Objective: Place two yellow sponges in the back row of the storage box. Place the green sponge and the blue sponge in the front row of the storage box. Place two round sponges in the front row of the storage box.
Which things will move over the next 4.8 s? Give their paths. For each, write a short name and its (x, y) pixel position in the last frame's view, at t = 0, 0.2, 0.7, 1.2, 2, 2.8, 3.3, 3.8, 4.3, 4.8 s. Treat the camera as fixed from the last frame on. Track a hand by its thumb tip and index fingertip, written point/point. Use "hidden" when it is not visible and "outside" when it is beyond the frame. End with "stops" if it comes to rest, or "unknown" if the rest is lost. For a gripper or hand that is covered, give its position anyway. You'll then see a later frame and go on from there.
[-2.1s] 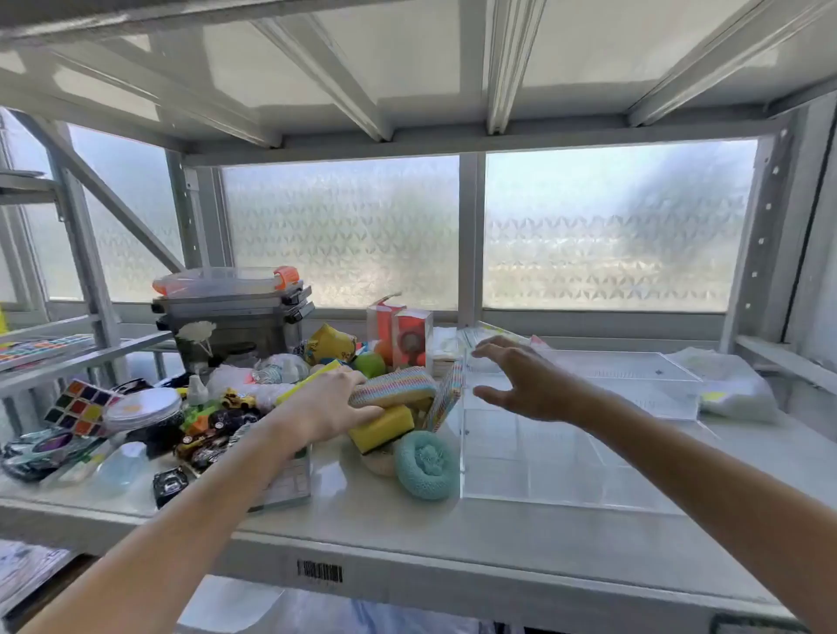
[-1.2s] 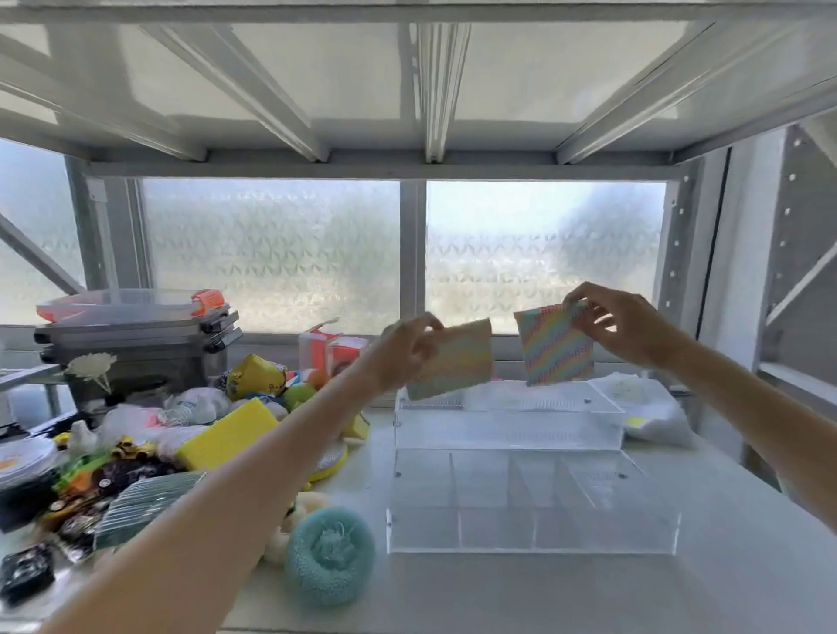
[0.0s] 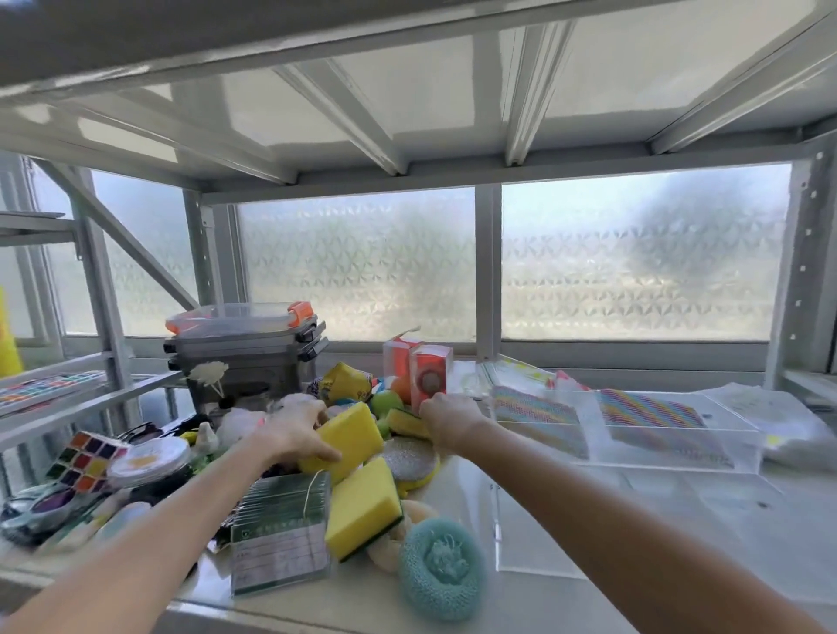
yellow rectangular sponge: (344, 442) (343, 382) (557, 382) (552, 401) stops
wavy yellow sponge: (408, 425) (425, 367) (761, 410) (790, 510) outside stops
green and yellow scouring sponge: (362, 507) (362, 507) (362, 507) (367, 487) (374, 460) (625, 375) (644, 394) stops
light blue round scrubber: (442, 569) (442, 569) (442, 569) (442, 569) (459, 526) (751, 468) (691, 519) stops
beige round scrubber: (396, 536) (396, 536) (396, 536) (396, 536) (396, 536) (396, 536) (396, 536) (395, 541) (577, 430) (623, 501)
yellow oval sponge: (409, 463) (409, 463) (409, 463) (409, 463) (409, 463) hidden hidden (407, 466) (426, 366) (511, 469)
left hand: (347, 457)/(327, 430) (338, 387)/(326, 367) (539, 365)/(540, 349) (530, 394)/(518, 372) (395, 464)/(379, 450) (599, 356)/(578, 360) (571, 371)/(543, 341) (415, 493)/(406, 454) (432, 349)/(427, 361) (513, 437)/(494, 448)
right hand: (443, 429)/(433, 415) (455, 378)/(447, 362) (780, 399)/(747, 390) (728, 474)/(720, 464) (444, 553)/(419, 493) (723, 457)/(706, 430) (642, 462)/(648, 454) (431, 569)/(422, 519) (600, 434)/(632, 446) (602, 472)/(619, 467)

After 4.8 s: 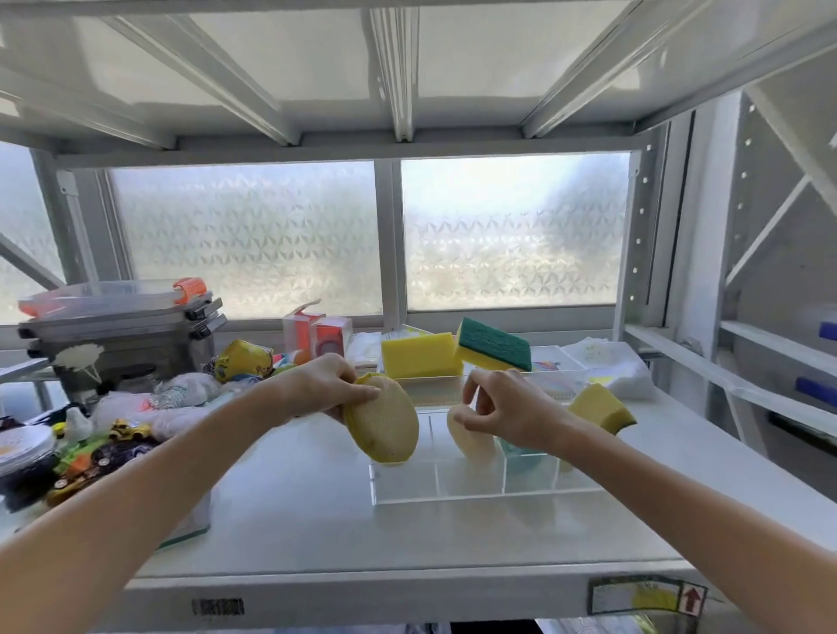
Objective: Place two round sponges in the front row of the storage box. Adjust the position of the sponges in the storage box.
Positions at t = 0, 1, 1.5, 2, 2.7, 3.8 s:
yellow rectangular sponge: (421, 356) (421, 356) (414, 354) (414, 353) (406, 341) (405, 314)
green and yellow scouring sponge: (494, 348) (494, 348) (483, 342) (492, 341) (500, 330) (446, 329)
beige round scrubber: (472, 433) (453, 440) stops
yellow oval sponge: (382, 418) (387, 439) stops
left hand: (380, 389)/(366, 401) (388, 403)/(379, 410) (411, 355)/(387, 337) (410, 361)/(393, 337) (396, 329)/(394, 326) (405, 310)/(409, 307)
right hand: (451, 410)/(466, 405) (521, 429)/(517, 403) (491, 370)/(495, 333) (490, 371)/(502, 334) (490, 342)/(497, 338) (450, 337)/(442, 310)

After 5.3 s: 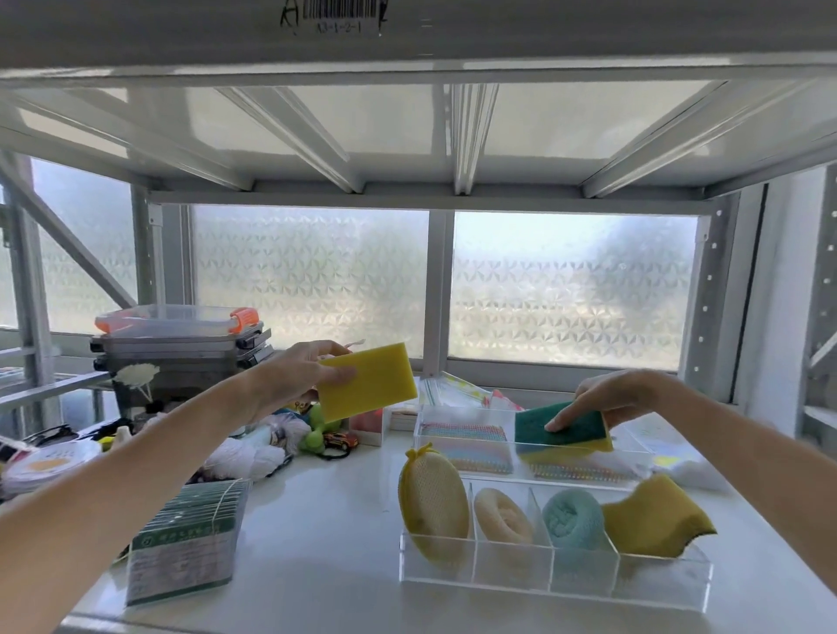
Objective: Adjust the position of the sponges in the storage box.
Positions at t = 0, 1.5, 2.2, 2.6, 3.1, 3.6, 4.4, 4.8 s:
rainbow striped sponge: (575, 468) (575, 468) (575, 468) (575, 468) (577, 457) (574, 456) (536, 394) (471, 427)
yellow rectangular sponge: (366, 380) (405, 374) (419, 372) (411, 379) (418, 383) (409, 384) (406, 364) (393, 361)
green and yellow scouring sponge: (562, 433) (566, 403) (534, 506) stops
left hand: (357, 372)/(359, 365) (395, 367)/(398, 359) (407, 364)/(409, 358) (401, 368)/(404, 360) (407, 374)/(411, 367) (400, 375)/(402, 366) (395, 357)/(398, 349) (382, 351)/(388, 345)
right hand: (553, 435)/(565, 440) (563, 392)/(556, 401) (571, 434)/(576, 430) (573, 459)/(570, 441) (572, 462)/(580, 446) (570, 461)/(579, 443) (547, 377)/(552, 368) (479, 406)/(476, 405)

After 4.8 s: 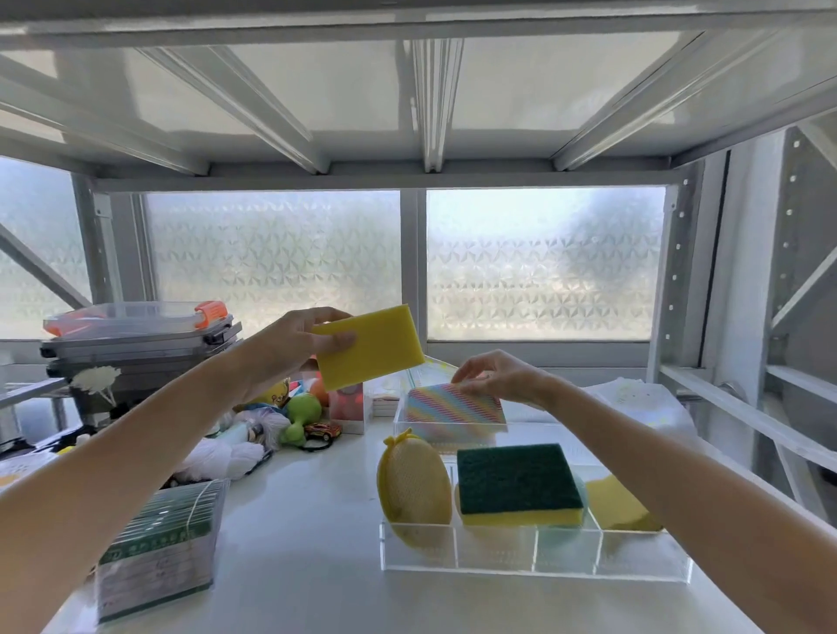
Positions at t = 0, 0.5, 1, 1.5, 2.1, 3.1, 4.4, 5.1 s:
rainbow striped sponge: (452, 408) (451, 416) (460, 422) (460, 422) (460, 422) (460, 422) (460, 422) (462, 429)
yellow rectangular sponge: (369, 346) (369, 352) (387, 351) (451, 343) (529, 375) (569, 407) stops
green and yellow scouring sponge: (518, 485) (518, 485) (517, 487) (580, 385) (579, 439) stops
left hand: (357, 337)/(362, 330) (359, 342)/(364, 334) (384, 342)/(384, 336) (436, 333)/(427, 325) (518, 357)/(496, 356) (547, 416)/(522, 400) (470, 398)/(478, 392) (482, 406)/(505, 424)
right hand: (460, 387)/(457, 386) (456, 406)/(456, 402) (514, 489)/(494, 448) (583, 412)/(570, 367) (590, 402)/(584, 390) (593, 419)/(586, 395) (584, 417)/(582, 396) (585, 417)/(583, 396)

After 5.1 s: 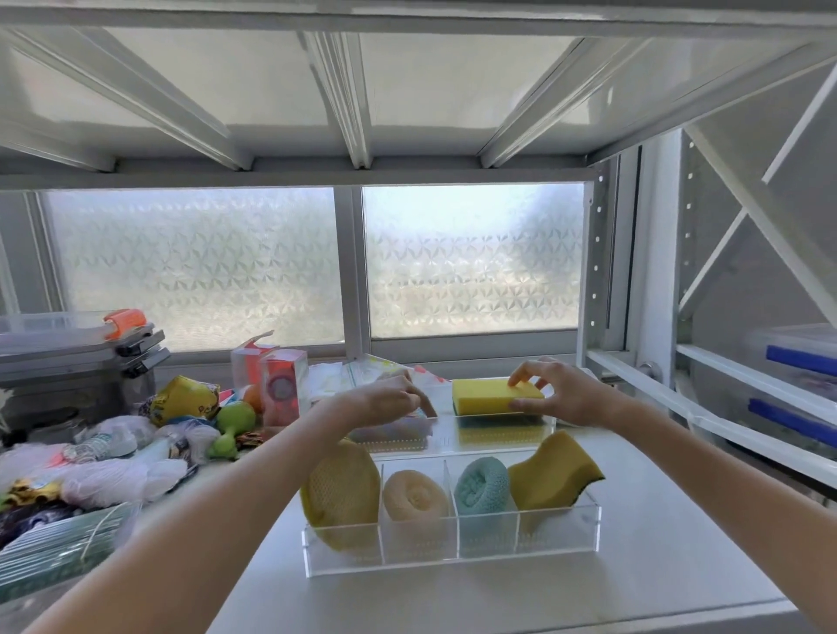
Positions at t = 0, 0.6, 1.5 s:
left hand: (413, 402)/(437, 418) (399, 413)/(395, 411) (325, 552)/(311, 512)
right hand: (509, 405)/(509, 384) (510, 404)/(508, 384) (568, 557)/(573, 482)

